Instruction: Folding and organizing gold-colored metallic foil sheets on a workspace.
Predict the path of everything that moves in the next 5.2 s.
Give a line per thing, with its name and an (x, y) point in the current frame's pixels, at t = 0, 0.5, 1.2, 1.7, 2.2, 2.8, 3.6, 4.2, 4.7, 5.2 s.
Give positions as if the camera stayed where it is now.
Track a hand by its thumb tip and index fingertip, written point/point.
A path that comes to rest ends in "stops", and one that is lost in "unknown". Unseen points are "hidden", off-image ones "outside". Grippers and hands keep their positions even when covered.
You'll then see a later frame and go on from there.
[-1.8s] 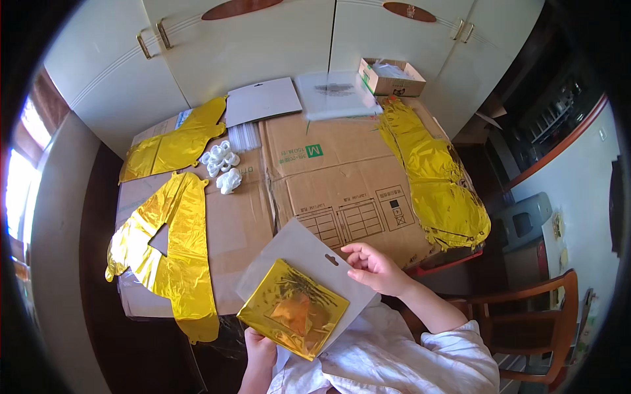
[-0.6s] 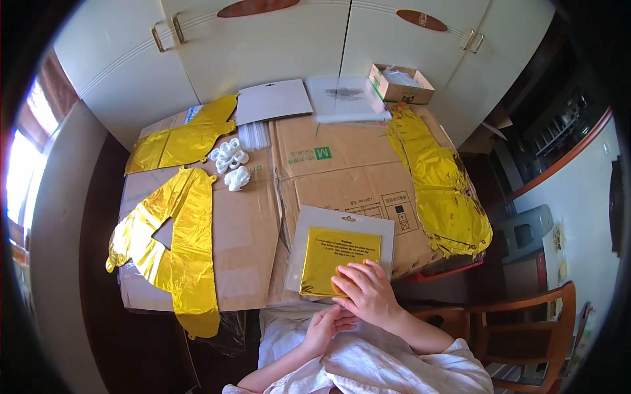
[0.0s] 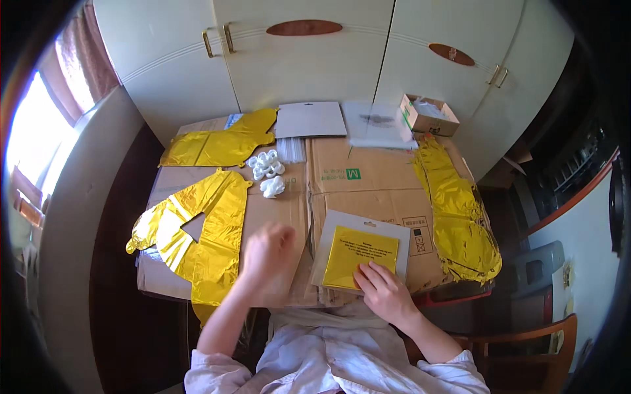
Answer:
clear packet with backing card and folded gold foil: (362, 254) (362, 254) (360, 250) (366, 232) (366, 231) (362, 233) (364, 240) (363, 241) (366, 245) (366, 245)
small white ribbon roll: hidden hidden (260, 152) (357, 261) (359, 255) hidden hidden hidden hidden hidden
left hand: (289, 236)/(289, 232) (258, 173)/(259, 171) (261, 159)/(260, 156) (343, 275)/(355, 262) (369, 295)/(358, 262) (380, 291)/(363, 260) (354, 254)/(357, 224) unknown
right hand: (364, 289)/(359, 275) (366, 289)/(365, 279) (372, 284)/(370, 275) (383, 256)/(384, 253) (378, 258)/(381, 257) (374, 266)/(374, 260) (365, 248)/(371, 223) (357, 260)/(369, 229) (365, 264)/(371, 231) (367, 265)/(372, 231)

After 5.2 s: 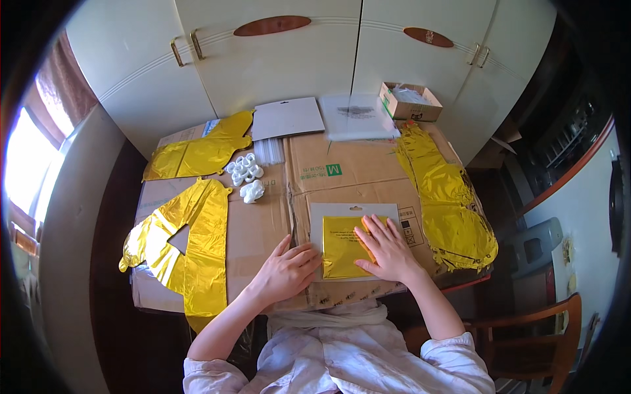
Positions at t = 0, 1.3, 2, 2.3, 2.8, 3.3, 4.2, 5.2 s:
clear packet with backing card and folded gold foil: (353, 242) (359, 241) (359, 239) (361, 244) stops
left hand: (312, 274)/(319, 259) (333, 309)/(319, 278) (335, 301)/(314, 270) (336, 306)/(317, 275) (327, 314)/(323, 277) (328, 315)/(323, 277) (327, 313)/(325, 273) (324, 312)/(325, 279)
right hand: (356, 262)/(358, 227) (361, 282)/(357, 278) (355, 287)/(359, 266) (358, 293)/(359, 275) (365, 298)/(363, 287) (365, 297)/(364, 287) (342, 299)/(334, 280) (341, 301)/(337, 275)

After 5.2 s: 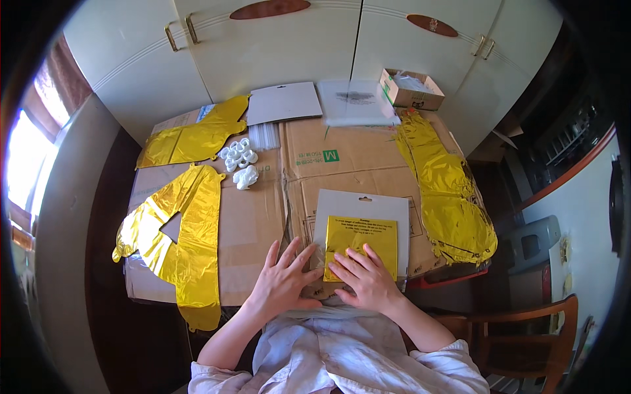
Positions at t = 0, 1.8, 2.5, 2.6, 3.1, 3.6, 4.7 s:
clear packet with backing card and folded gold foil: (362, 236) (349, 213) stops
left hand: (318, 303)/(320, 270) (248, 159)/(247, 157) (249, 154)/(246, 152) (251, 147)/(249, 144) (255, 141)/(248, 138) (251, 161)/(245, 161) (303, 269)/(297, 270)
right hand: (337, 292)/(332, 265) (328, 260)/(317, 239) (329, 256)/(317, 238) (329, 255)/(318, 237) (328, 255)/(318, 237) (327, 256)/(316, 237) (326, 254)/(317, 232)

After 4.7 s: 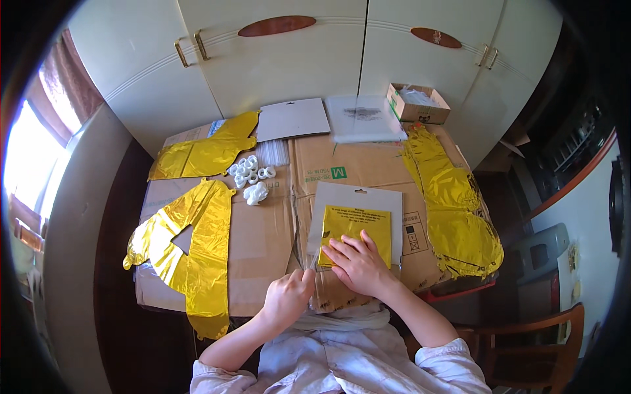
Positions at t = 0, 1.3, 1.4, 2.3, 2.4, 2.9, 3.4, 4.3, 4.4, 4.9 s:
thin clear plastic straw: (313, 261) (319, 246) (319, 245) (319, 238) (319, 238) (319, 235) (320, 234) (321, 222) stops
left hand: (311, 282)/(305, 284) (317, 282)/(313, 266) (316, 288)/(313, 269) (320, 283)/(317, 266) (322, 283)/(318, 264) (324, 280)/(320, 257) (326, 279)/(319, 254) (333, 273)/(327, 241) (336, 275)/(327, 241) (338, 280)/(331, 245)
right hand: (334, 268)/(325, 248) (333, 268)/(325, 251) (333, 267)/(325, 251) (339, 256)/(327, 245) (340, 257)/(327, 246) (339, 259)/(327, 248) (338, 262)/(329, 252) (340, 260)/(335, 254) (341, 260)/(335, 253) (331, 225)/(331, 201)

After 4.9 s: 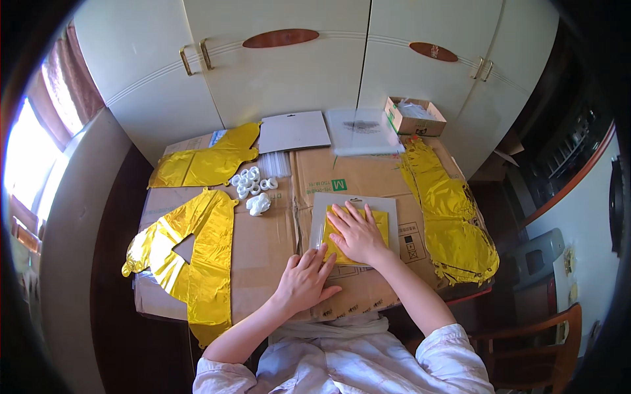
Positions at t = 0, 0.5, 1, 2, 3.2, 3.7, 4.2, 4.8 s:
clear packet with backing card and folded gold foil: (355, 231) (353, 235) (351, 258) (352, 258) (348, 267) (347, 271) (346, 270) (349, 266)
left hand: (338, 288)/(332, 254) (337, 293)/(331, 260) (313, 322)/(316, 306) (304, 315)/(314, 300) (313, 322)/(318, 311) (312, 319)/(312, 317) (310, 313)/(308, 316) (333, 324)/(335, 306)
right hand: (331, 235)/(331, 212) (326, 248)/(322, 218) (328, 280)/(324, 246) (323, 315)/(325, 310) (399, 314)/(401, 291) (390, 303)/(398, 297) (391, 294)/(397, 297) (379, 309)/(369, 298)

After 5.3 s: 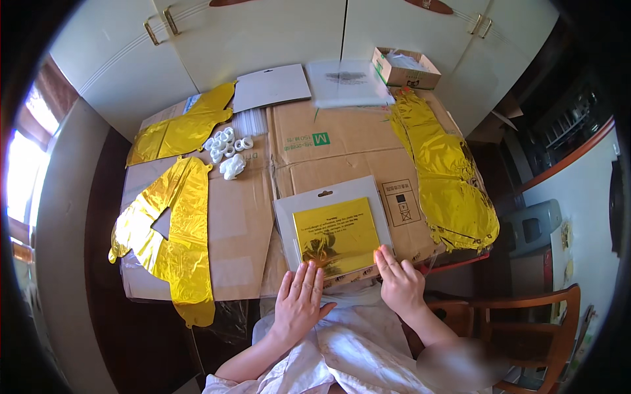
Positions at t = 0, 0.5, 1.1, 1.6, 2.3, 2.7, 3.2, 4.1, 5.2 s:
clear packet with backing card and folded gold foil: (334, 230) (341, 235) (344, 253) (334, 303) (452, 275) hidden hidden hidden hidden
right hand: (387, 268)/(378, 251) (395, 276)/(393, 260) (394, 277)/(392, 281) (385, 312)/(392, 302) (457, 299)/(455, 301) (447, 240)/(449, 235) (442, 255)/(444, 251) (429, 263)/(432, 261) (416, 260)/(418, 258)

